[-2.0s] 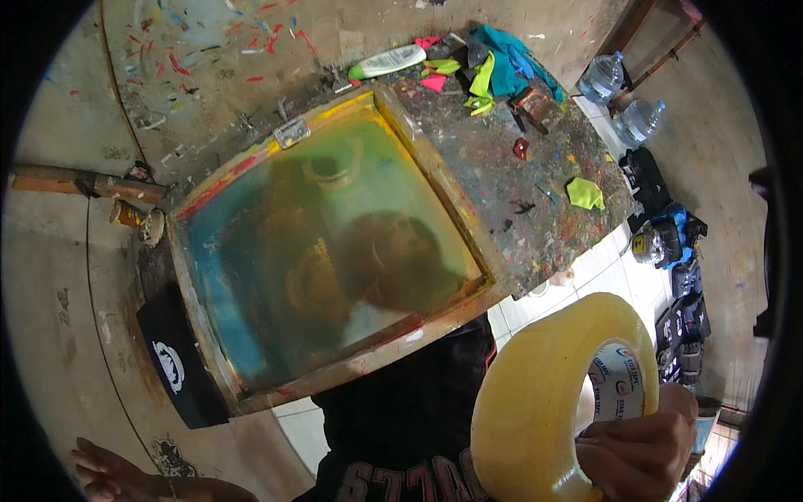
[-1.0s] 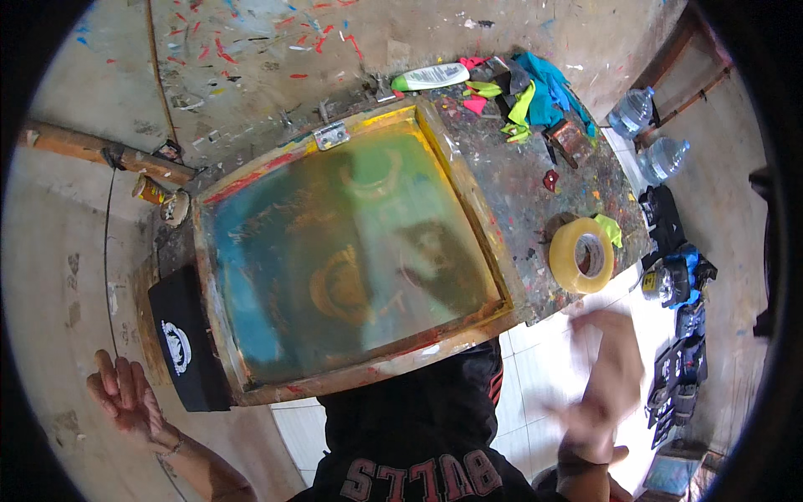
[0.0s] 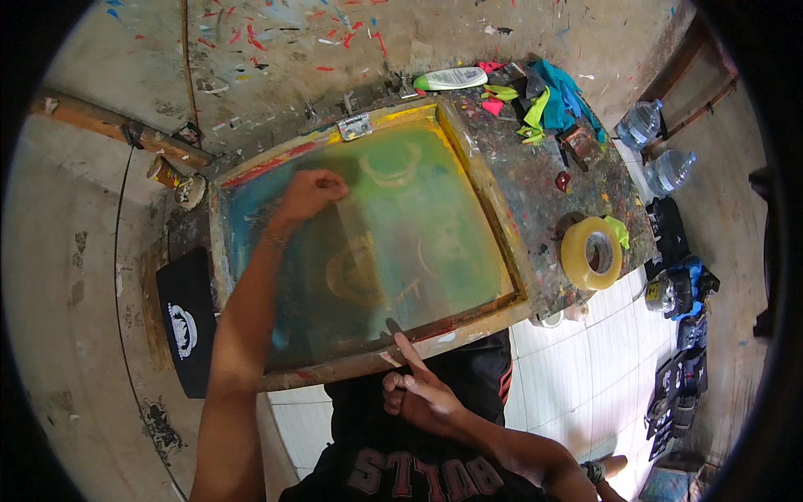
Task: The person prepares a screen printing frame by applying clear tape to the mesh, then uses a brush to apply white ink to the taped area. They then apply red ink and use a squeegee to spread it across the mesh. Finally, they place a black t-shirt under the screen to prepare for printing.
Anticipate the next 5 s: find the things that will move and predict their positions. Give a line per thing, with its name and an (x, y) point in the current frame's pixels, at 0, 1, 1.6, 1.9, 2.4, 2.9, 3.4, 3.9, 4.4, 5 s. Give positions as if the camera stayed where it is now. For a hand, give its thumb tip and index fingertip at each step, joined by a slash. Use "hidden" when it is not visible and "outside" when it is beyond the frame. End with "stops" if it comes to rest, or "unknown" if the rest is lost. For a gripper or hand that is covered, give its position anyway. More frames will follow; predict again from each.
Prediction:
roll of clear yellowish tape: (592, 254) (592, 254) (592, 254) (592, 254) (592, 254) (592, 254) (592, 254) (592, 254) (591, 250) (535, 389)
strip of clear tape: (365, 261) (381, 274) (390, 277) (389, 281) hidden hidden hidden hidden hidden hidden
left hand: (343, 189)/(339, 188) (378, 221)/(332, 172) (405, 304)/(365, 234) (406, 310)/(370, 241) (404, 313)/(399, 269) (392, 234)/(385, 201) (430, 217)/(431, 184) (555, 238)/(577, 199) (567, 233)/(566, 229) (371, 372)/(369, 364)
right hand: (409, 379)/(396, 334) (414, 381)/(398, 338) (413, 350)/(399, 326) (383, 377)/(370, 348) (379, 382)/(369, 356) (448, 350)/(438, 326) (551, 312)/(547, 296) (578, 296)/(582, 283) (567, 289)/(585, 265) (511, 402)/(494, 380)

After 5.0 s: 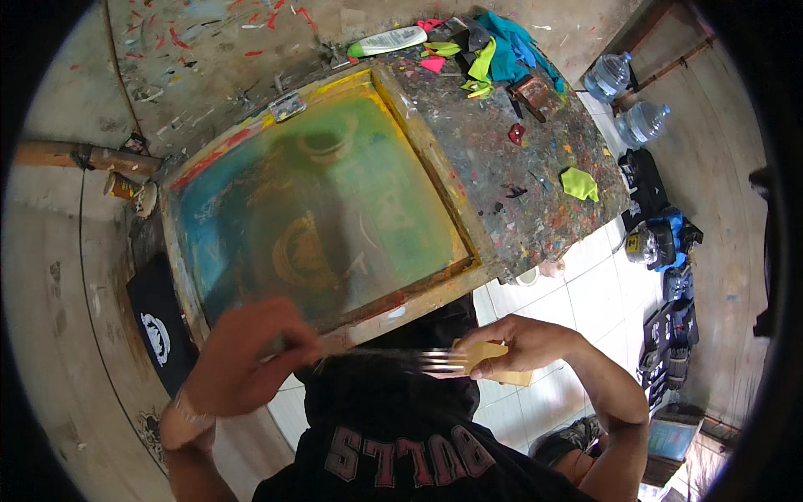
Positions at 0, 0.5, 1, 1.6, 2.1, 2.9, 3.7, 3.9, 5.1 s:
roll of clear yellowish tape: (499, 361) (510, 384) (564, 196) (548, 204) (548, 204) (548, 204) (548, 204) (548, 204) (523, 333)
strip of clear tape: (389, 360) hidden hidden hidden (365, 363) (385, 300) (397, 301) (399, 290) hidden
left hand: (307, 361)/(301, 354) (168, 484)/(144, 459) (164, 467)/(146, 444) (153, 455)/(137, 424) (257, 348)/(253, 341) (341, 311)/(333, 323) (367, 340)/(374, 317) (341, 340)/(346, 315) (470, 300)/(465, 297)
right hand: (473, 377)/(454, 353) (505, 481)/(509, 448) (537, 227)/(542, 191) (521, 473)/(510, 454) (438, 307)/(449, 304) (434, 278)/(443, 272) (439, 299)/(425, 293) (470, 278)/(457, 266) (520, 363)/(532, 317)

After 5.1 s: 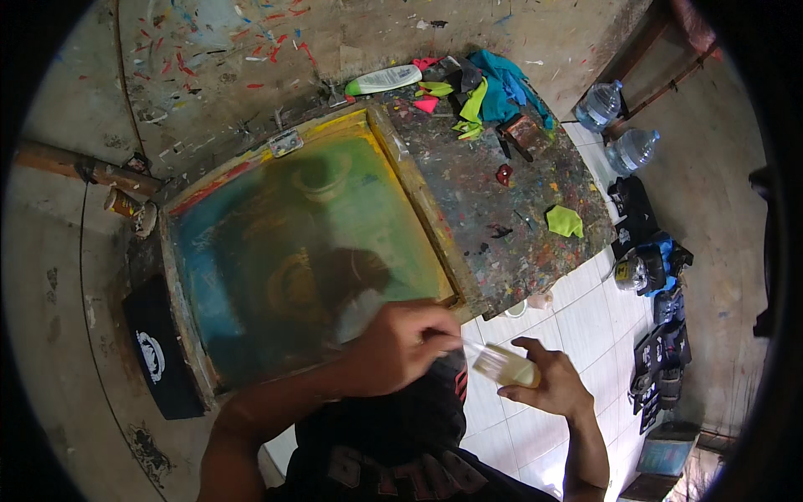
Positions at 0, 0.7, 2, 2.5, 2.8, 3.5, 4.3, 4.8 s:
roll of clear yellowish tape: (506, 366) (514, 399) (541, 253) stops
strip of clear tape: (469, 346) hidden hidden (320, 315) (330, 238) (338, 232) (347, 229) hidden
left hand: (452, 338)/(448, 335) (133, 473)/(133, 461) (161, 453)/(150, 431) (235, 328)/(228, 324) (282, 258)/(273, 251) (297, 252)/(272, 243) (333, 261)/(325, 231) (383, 249)/(380, 212)
right hand: (503, 394)/(514, 351) (497, 462)/(490, 441) outside/(459, 470) (406, 287)/(406, 280) (388, 221)/(394, 217) (387, 221)/(401, 191) (371, 237)/(373, 207) (462, 264)/(468, 238)

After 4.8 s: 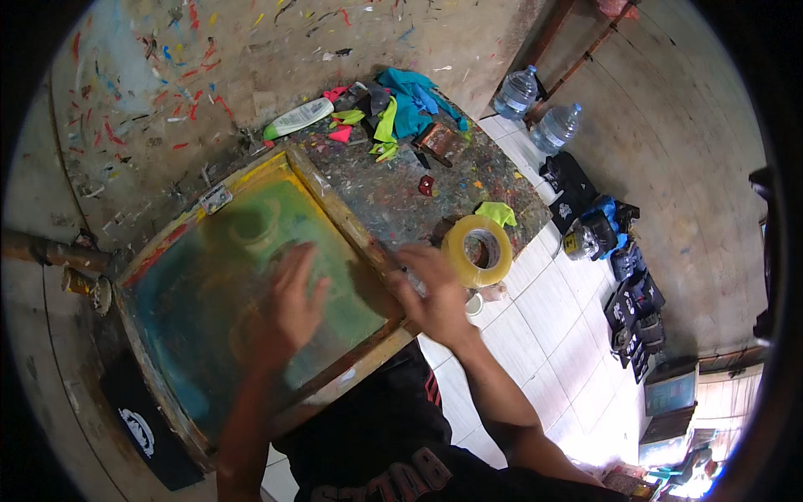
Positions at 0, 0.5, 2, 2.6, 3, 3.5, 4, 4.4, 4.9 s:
roll of clear yellowish tape: (478, 251) (478, 250) (459, 417) (448, 383) (480, 231) stops
strip of clear tape: hidden hidden hidden hidden hidden hidden (262, 288) (275, 256) (276, 256)
left hand: (325, 284)/(314, 249) (441, 248)/(444, 235) outside unknown
right hand: (400, 280)/(401, 255) (470, 288)/(480, 262) (466, 482)/(441, 479) (472, 405)/(462, 392) (450, 248)/(449, 221) outside/(436, 500) (318, 261)/(320, 261) (316, 236)/(319, 221) (311, 241)/(316, 225)

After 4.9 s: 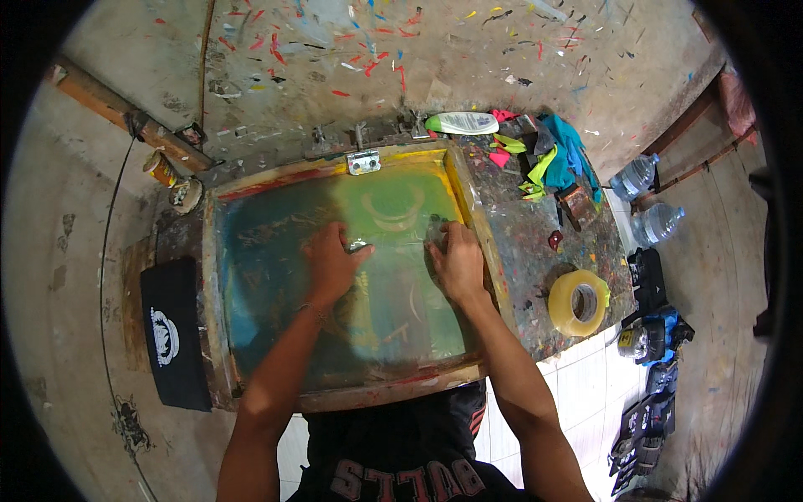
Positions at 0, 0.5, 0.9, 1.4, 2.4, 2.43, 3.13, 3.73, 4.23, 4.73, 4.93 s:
strip of clear tape: (397, 241) (397, 230) (381, 224) (392, 218) (393, 226) (393, 226) (392, 224) (391, 229) (392, 232) (395, 233) (388, 236)
left hand: (367, 252)/(343, 232) (367, 242)/(348, 228) (347, 231)/(344, 224) (366, 238)/(377, 224) (363, 238)/(365, 233) (363, 237)/(365, 232) (351, 246)/(360, 234) (354, 238)/(355, 234) (357, 240)/(359, 237) stops
right hand: (436, 243)/(448, 230) (432, 221)/(443, 216) (419, 219)/(411, 206) (419, 217)/(403, 210) (431, 221)/(418, 207) (430, 220)/(418, 206) (430, 220)/(419, 205) (420, 217)/(399, 212) (429, 221)/(414, 219) (423, 219)/(410, 204) (414, 225)/(415, 205)

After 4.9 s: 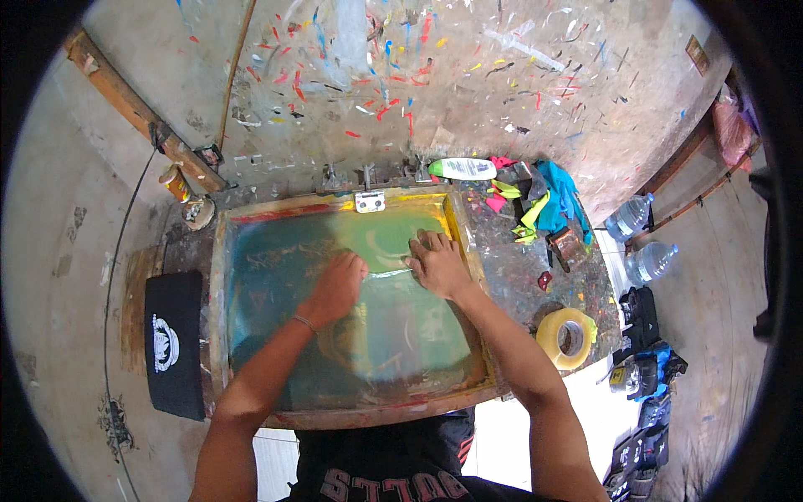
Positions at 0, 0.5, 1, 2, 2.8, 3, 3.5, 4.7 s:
strip of clear tape: (388, 271) (389, 273) (397, 269) (398, 274) (403, 309) (403, 305) (399, 288) (397, 289)
left hand: (362, 273)/(360, 271) (363, 274)/(362, 273) (368, 272)/(367, 264) (370, 281)/(368, 278) (367, 324)/(369, 320) (369, 317)/(371, 312) (359, 292)/(360, 279) (363, 298)/(363, 291)
right hand: (412, 262)/(415, 245) (412, 280)/(415, 261) (431, 249)/(424, 242) (430, 279)/(430, 273) (438, 325)/(436, 321) (441, 317)/(439, 310) (449, 293)/(439, 275) (434, 297)/(426, 286)

